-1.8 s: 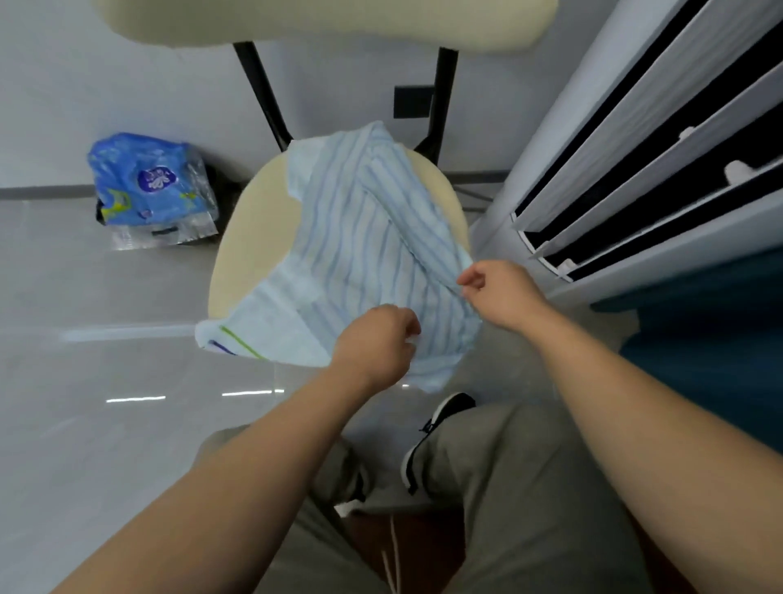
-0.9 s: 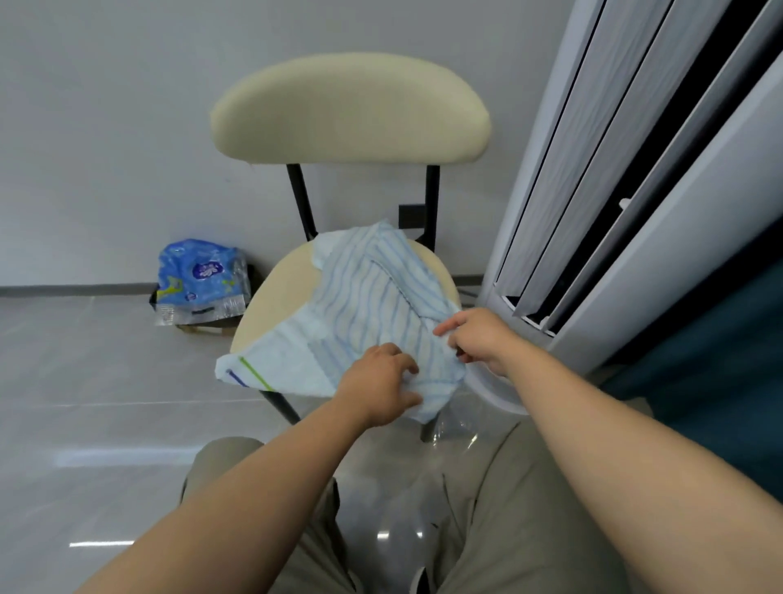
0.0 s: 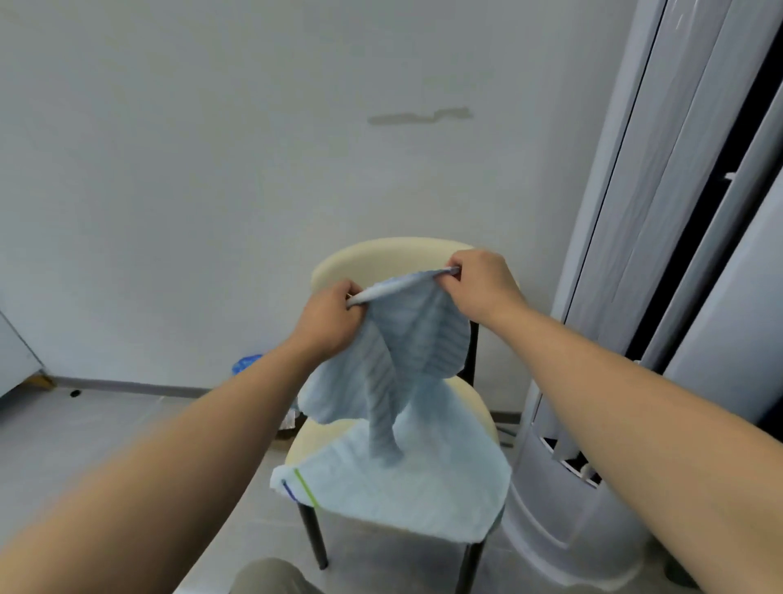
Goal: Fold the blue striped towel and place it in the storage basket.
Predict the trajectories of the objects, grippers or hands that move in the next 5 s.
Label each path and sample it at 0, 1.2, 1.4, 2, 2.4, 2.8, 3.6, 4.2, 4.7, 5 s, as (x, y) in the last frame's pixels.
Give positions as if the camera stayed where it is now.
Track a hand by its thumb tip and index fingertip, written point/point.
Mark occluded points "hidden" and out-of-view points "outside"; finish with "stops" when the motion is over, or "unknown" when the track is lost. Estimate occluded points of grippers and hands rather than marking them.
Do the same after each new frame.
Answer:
blue striped towel: (398, 349) (431, 363) (441, 376) (436, 357) (424, 364) (442, 367) (417, 369) (433, 384) (419, 378) (419, 381)
left hand: (359, 303)/(363, 305) (411, 334)/(413, 336) (424, 324)/(436, 310) (425, 318)/(436, 277) (389, 312)/(381, 317) (416, 325)/(426, 315) (396, 326)/(372, 336) (386, 360)/(360, 363) (367, 339)/(370, 337) (366, 344)/(355, 350)
right hand: (442, 273)/(449, 281) (469, 247)/(445, 249) (455, 260)/(429, 258) (418, 270)/(451, 269) (431, 269)/(462, 274) (427, 255)/(458, 269) (491, 272)/(479, 275) (511, 261)/(495, 262) (533, 266)/(522, 269) (540, 279)/(532, 279)

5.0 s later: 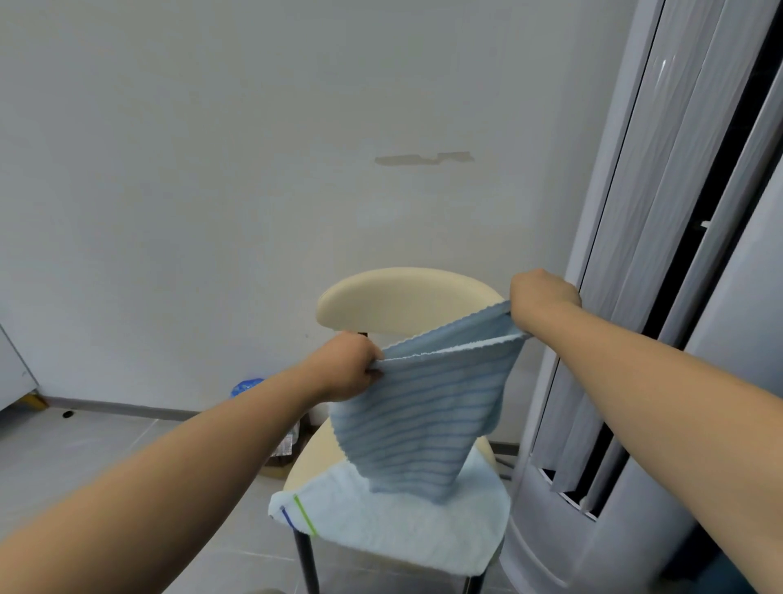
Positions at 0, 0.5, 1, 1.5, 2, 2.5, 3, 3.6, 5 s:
blue striped towel: (422, 408) (426, 412) (437, 410) (438, 412) (439, 409) (428, 400) (420, 407) (401, 394) (400, 371)
left hand: (372, 370)/(361, 376) (376, 368)/(358, 363) (374, 375)/(352, 373) (358, 372)/(342, 370) (360, 348)/(335, 350) (351, 332)/(334, 326) (334, 333)/(334, 309) (364, 305)/(355, 295) (360, 347)/(348, 350)
right hand: (537, 313)/(529, 312) (514, 324)/(528, 315) (533, 327)/(543, 321) (526, 339)/(544, 329) (530, 346)/(550, 333) (543, 368)/(558, 364) (541, 378)/(551, 382) (495, 386)/(499, 370) (468, 243)/(462, 240)

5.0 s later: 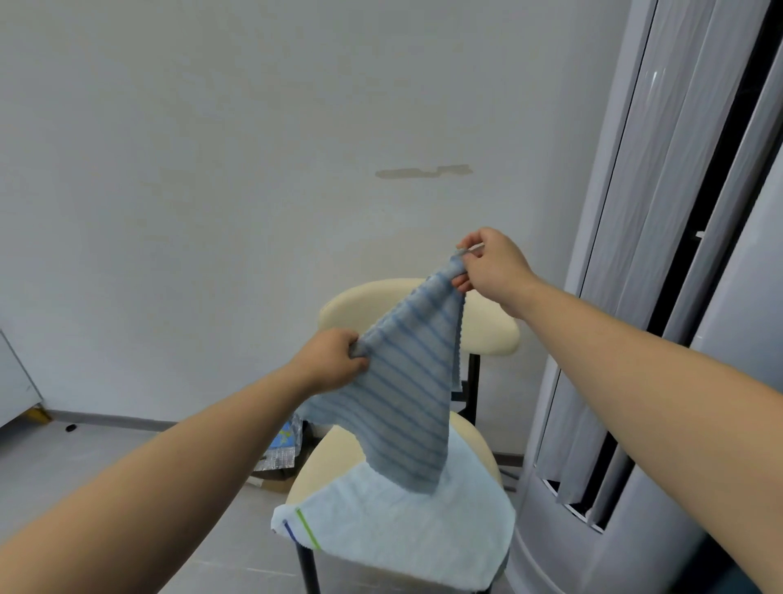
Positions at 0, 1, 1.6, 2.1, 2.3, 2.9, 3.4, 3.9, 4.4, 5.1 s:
blue striped towel: (401, 382) (416, 384) (421, 379) (424, 389) (423, 390) (410, 387) (410, 396) (411, 366) (416, 438) (423, 533)
left hand: (361, 359)/(350, 362) (327, 332)/(325, 322) (330, 349)/(334, 321) (321, 332)/(323, 337) (306, 336)/(323, 343) (308, 333)/(310, 337) (301, 334)/(319, 334) (316, 319)/(330, 316) (324, 416)/(325, 416) (323, 545)/(327, 551)
right hand: (466, 254)/(461, 252) (512, 297)/(502, 299) (520, 302)/(516, 310) (518, 304)/(520, 314) (521, 307)/(518, 314) (517, 334)/(516, 333) (510, 341)/(516, 340) (508, 321)/(512, 325) (527, 418)/(531, 421) (548, 556)/(556, 564)

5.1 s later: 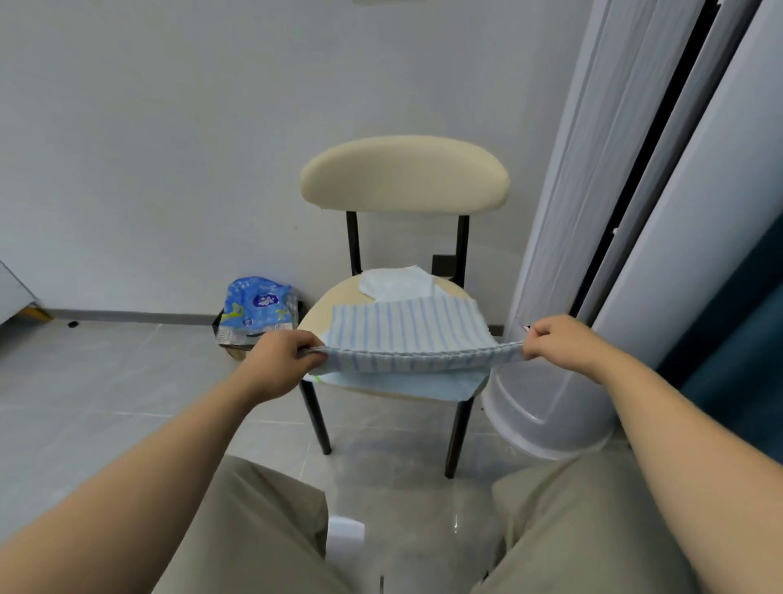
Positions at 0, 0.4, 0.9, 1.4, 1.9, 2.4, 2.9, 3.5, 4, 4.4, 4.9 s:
blue striped towel: (410, 337) (411, 331) (405, 323) (406, 325) (406, 329) (406, 329) (406, 329) (406, 330) (406, 328) (408, 324) (436, 305)
left hand: (320, 357)/(323, 360) (334, 317)/(335, 315) (338, 297)/(339, 299) (344, 307)/(334, 290) (392, 317)/(382, 301) (367, 315)/(351, 301) (447, 351)/(435, 315) (438, 335)/(433, 317) (438, 335)/(433, 317) (421, 315)/(416, 299) (450, 304)/(435, 288)
right hand: (522, 354)/(529, 358) (494, 317)/(494, 317) (470, 291)/(467, 294) (468, 294)/(484, 282) (420, 313)/(427, 297) (465, 312)/(480, 306) (480, 309)/(501, 325) (482, 312)/(493, 340) (465, 300)/(465, 312) (457, 295)/(456, 298) (469, 258)/(474, 268)

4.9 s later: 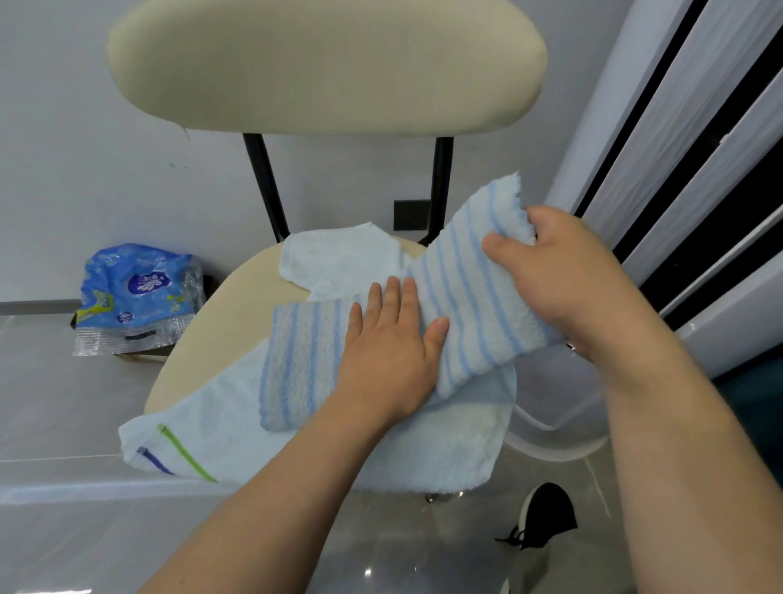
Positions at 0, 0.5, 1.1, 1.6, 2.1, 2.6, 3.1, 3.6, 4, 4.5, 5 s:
blue striped towel: (416, 325) (387, 347) (345, 347) (329, 354) (341, 355) (341, 355) (350, 352) (102, 114) hidden hidden hidden
left hand: (440, 318)/(407, 278) (331, 308)/(337, 283) (285, 347)/(275, 349) (291, 325)/(265, 326) (327, 321)/(337, 304) (314, 332)/(308, 303) (310, 335)/(303, 304) (33, 128)/(113, 30) unknown
right hand: (483, 231)/(489, 248) (394, 280)/(406, 295) (284, 336)/(306, 319) (320, 287)/(324, 265) (319, 361)/(347, 289) (358, 322)/(378, 290) (377, 323)/(415, 327) (114, 113)/(168, 88) unknown

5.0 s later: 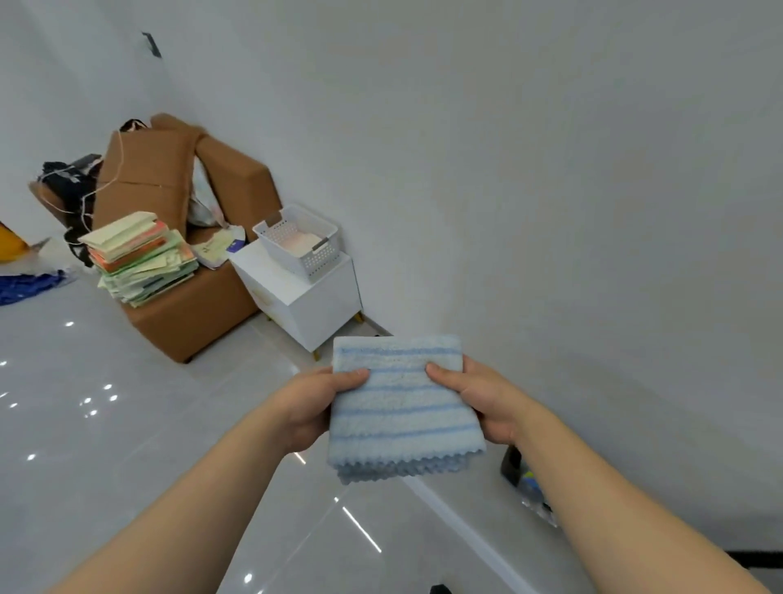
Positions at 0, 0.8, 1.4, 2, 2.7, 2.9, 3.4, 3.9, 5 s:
blue striped towel: (401, 404) (271, 237) (273, 190) (288, 178) (272, 187) (277, 204) (286, 237) (288, 244) (289, 254)
left hand: (371, 376)/(372, 374) (246, 215)/(257, 221) (256, 170)/(263, 182) (276, 157)/(284, 167) (273, 166)/(277, 172) (278, 189)/(286, 192) (290, 218)/(292, 224) (294, 225)/(294, 231) (283, 213)/(283, 215)
right hand: (426, 368)/(421, 361) (284, 218)/(285, 233) (280, 172)/(280, 186) (285, 177)/(290, 174) (270, 191)/(266, 184) (267, 199)/(269, 198) (277, 232)/(278, 234) (271, 236)/(276, 241) (265, 225)/(264, 226)

